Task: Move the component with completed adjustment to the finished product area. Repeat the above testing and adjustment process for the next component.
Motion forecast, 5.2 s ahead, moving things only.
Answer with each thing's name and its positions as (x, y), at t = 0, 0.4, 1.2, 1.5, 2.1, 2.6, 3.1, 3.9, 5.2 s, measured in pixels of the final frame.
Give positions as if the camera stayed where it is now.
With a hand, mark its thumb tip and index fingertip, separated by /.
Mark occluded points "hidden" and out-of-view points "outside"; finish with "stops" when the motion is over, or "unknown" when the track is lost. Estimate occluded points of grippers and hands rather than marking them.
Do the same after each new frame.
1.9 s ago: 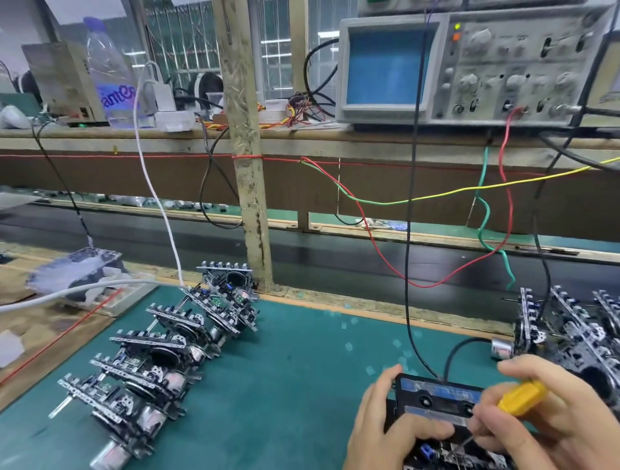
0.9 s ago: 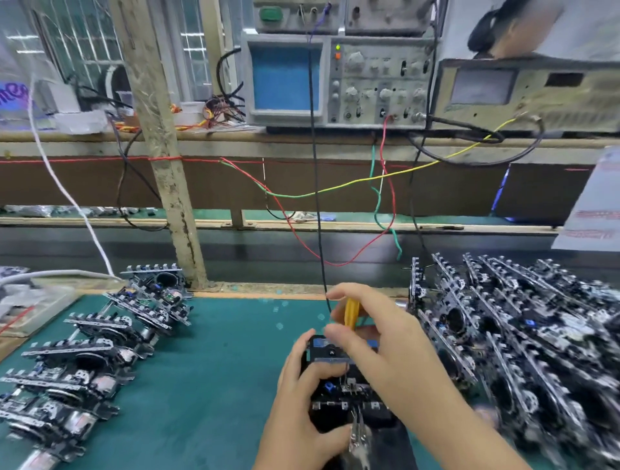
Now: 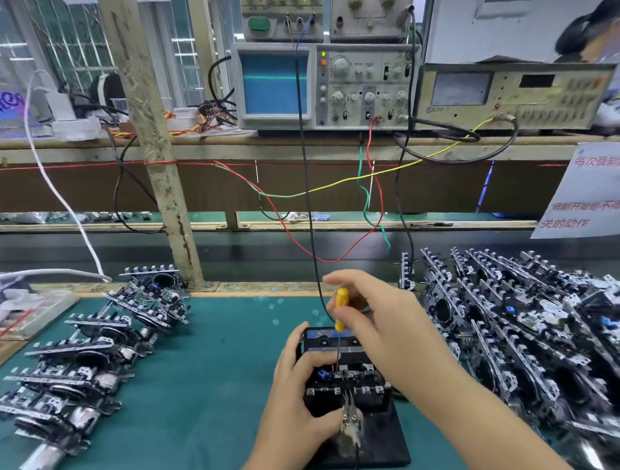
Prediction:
yellow-handled screwdriver: (341, 318) (353, 318) (354, 329) (350, 322) (337, 321) (339, 321) (345, 319) (345, 323) (406, 379)
black cassette tape with blue label: (331, 342) (336, 343) (332, 342) (333, 342) (332, 343) (332, 342) (334, 341) (334, 344) (346, 334)
metal test probe with black cable: (350, 421) (351, 418) (351, 418) (350, 418) (349, 421) (349, 422) (350, 419) (350, 418) outside
left hand: (359, 410)/(343, 358) (357, 412)/(343, 358) (363, 414)/(344, 357) (359, 411)/(343, 359) (362, 413)/(341, 356) (361, 416)/(343, 357) (358, 412)/(344, 359) (353, 410)/(342, 357) (352, 360)/(337, 312)
right hand: (336, 308)/(321, 287) (342, 305)/(331, 286) (349, 302)/(325, 277) (336, 314)/(332, 289) (323, 305)/(309, 280) (339, 303)/(317, 292) (340, 299)/(322, 285) (341, 315)/(330, 303) (355, 388)/(389, 371)

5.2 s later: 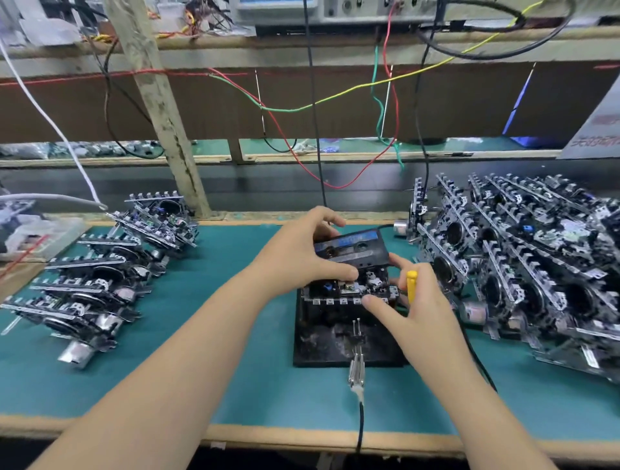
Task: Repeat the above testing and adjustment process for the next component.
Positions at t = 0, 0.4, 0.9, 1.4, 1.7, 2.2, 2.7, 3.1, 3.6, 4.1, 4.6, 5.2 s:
yellow-handled screwdriver: (412, 289) (398, 285) (407, 174) (353, 193) (354, 197) (394, 249) (381, 215) (345, 194) (348, 194) (327, 273) (180, 326) (164, 334)
black cassette tape with blue label: (353, 250) (272, 273) (275, 287) (274, 288) (274, 289) (274, 288) (274, 290) (274, 289) (274, 290) (267, 297) stops
metal cassette deck mechanism: (349, 288) (345, 278) (342, 202) (322, 220) (314, 217) (329, 229) (319, 231) (320, 224) (318, 220) stops
left hand: (358, 273)/(344, 229) (279, 274)/(261, 274) (283, 295)/(265, 281) (281, 296)/(266, 281) (280, 296)/(265, 279) (281, 297)/(264, 280) (279, 298)/(262, 281) (280, 296)/(264, 278) (287, 301)/(269, 279) (113, 322)/(62, 282) (108, 312)/(23, 292) (138, 331)/(52, 271)
right hand: (360, 298)/(395, 282) (371, 305)/(380, 290) (359, 188)/(398, 180) (325, 209)/(348, 200) (329, 225)/(351, 210) (368, 250)/(382, 250) (339, 242)/(376, 229) (318, 212)/(339, 204) (327, 214)/(345, 206) (286, 279)/(311, 277) (145, 351)/(168, 342) (62, 362)/(144, 319)

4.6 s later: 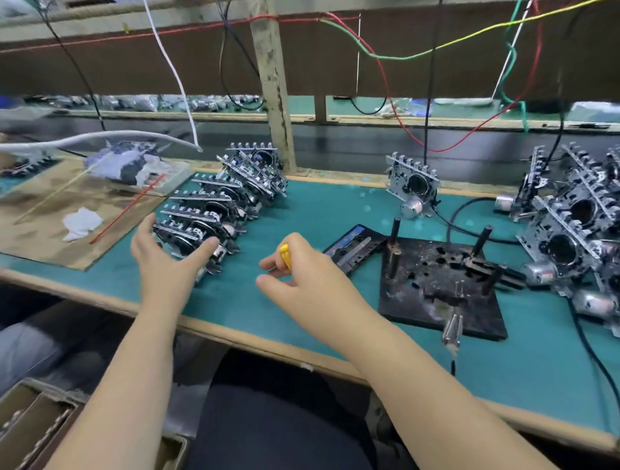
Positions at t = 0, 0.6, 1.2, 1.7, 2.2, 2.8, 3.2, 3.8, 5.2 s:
yellow-handled screwdriver: (287, 258) (293, 254) (512, 209) (499, 219) (514, 221) (511, 219) (513, 210) (521, 231) (567, 209)
black cassette tape with blue label: (353, 250) (353, 250) (353, 250) (353, 250) (353, 250) (446, 216) (462, 226) (461, 227) (452, 221)
metal cassette deck mechanism: (186, 246) (218, 232) (446, 235) (444, 246) (443, 245) (443, 251) (450, 253) stops
metal test probe with black cable: (452, 330) (452, 330) (452, 330) (452, 330) (452, 330) (452, 330) (452, 330) (452, 330) (455, 287)
left hand: (216, 242)/(156, 215) (271, 248)/(207, 186) (409, 261)/(414, 173) (405, 268)/(410, 186) (406, 267)/(402, 196) (425, 233)/(447, 215) (436, 232)/(450, 231) (426, 259)/(448, 230) (458, 287)/(455, 235)
right hand: (257, 274)/(277, 269) (225, 257)/(271, 241) (462, 270)/(496, 220) (457, 279)/(489, 232) (484, 282)/(509, 230) (482, 282)/(508, 233) (468, 208)/(505, 227) (470, 221)/(501, 226) (529, 218)/(540, 208)

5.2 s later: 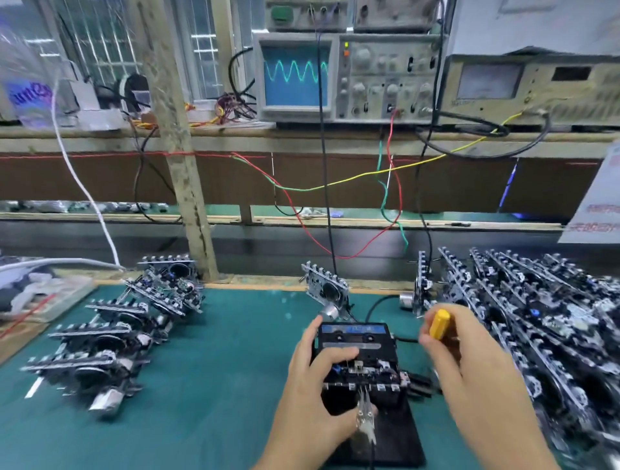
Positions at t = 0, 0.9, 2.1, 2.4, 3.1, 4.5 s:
yellow-handled screwdriver: (438, 329) (384, 311) (378, 307) (380, 309) (372, 301) (372, 306)
right hand: (414, 337)/(418, 331) (372, 320)/(379, 310) (355, 313)/(373, 298) (352, 310)/(375, 299) (353, 301)/(362, 290) (356, 316)/(352, 287)

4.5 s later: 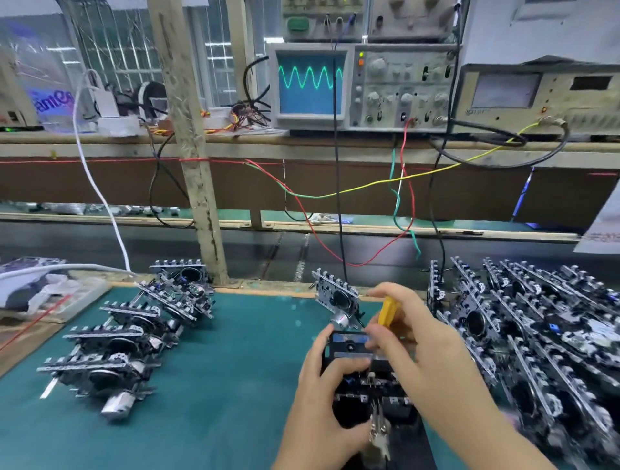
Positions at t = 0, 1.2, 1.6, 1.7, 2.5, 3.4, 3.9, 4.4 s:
metal test probe with black cable: (378, 436) (380, 426) stops
right hand: (369, 327)/(366, 298) (367, 331)/(373, 312) (381, 320)/(386, 303) (379, 321)/(385, 304) (377, 306)/(373, 292) (375, 326)/(378, 299) stops

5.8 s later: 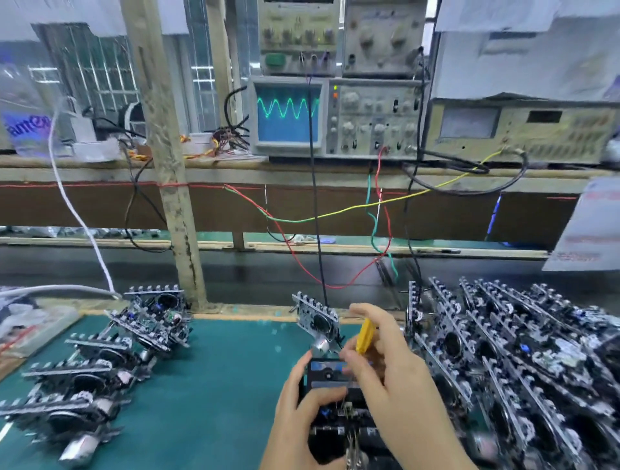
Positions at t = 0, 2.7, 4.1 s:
yellow-handled screwdriver: (363, 343) (435, 421) (439, 416)
black cassette tape with blue label: (335, 375) (358, 385) hidden
metal cassette deck mechanism: (344, 417) (360, 422) (308, 410)
metal test probe with black cable: (354, 457) outside outside
left hand: (367, 455)/(349, 388) outside/(355, 402) (317, 405)/(318, 347)
right hand: (344, 353)/(345, 311) (416, 412)/(414, 431) (433, 398)/(437, 428)

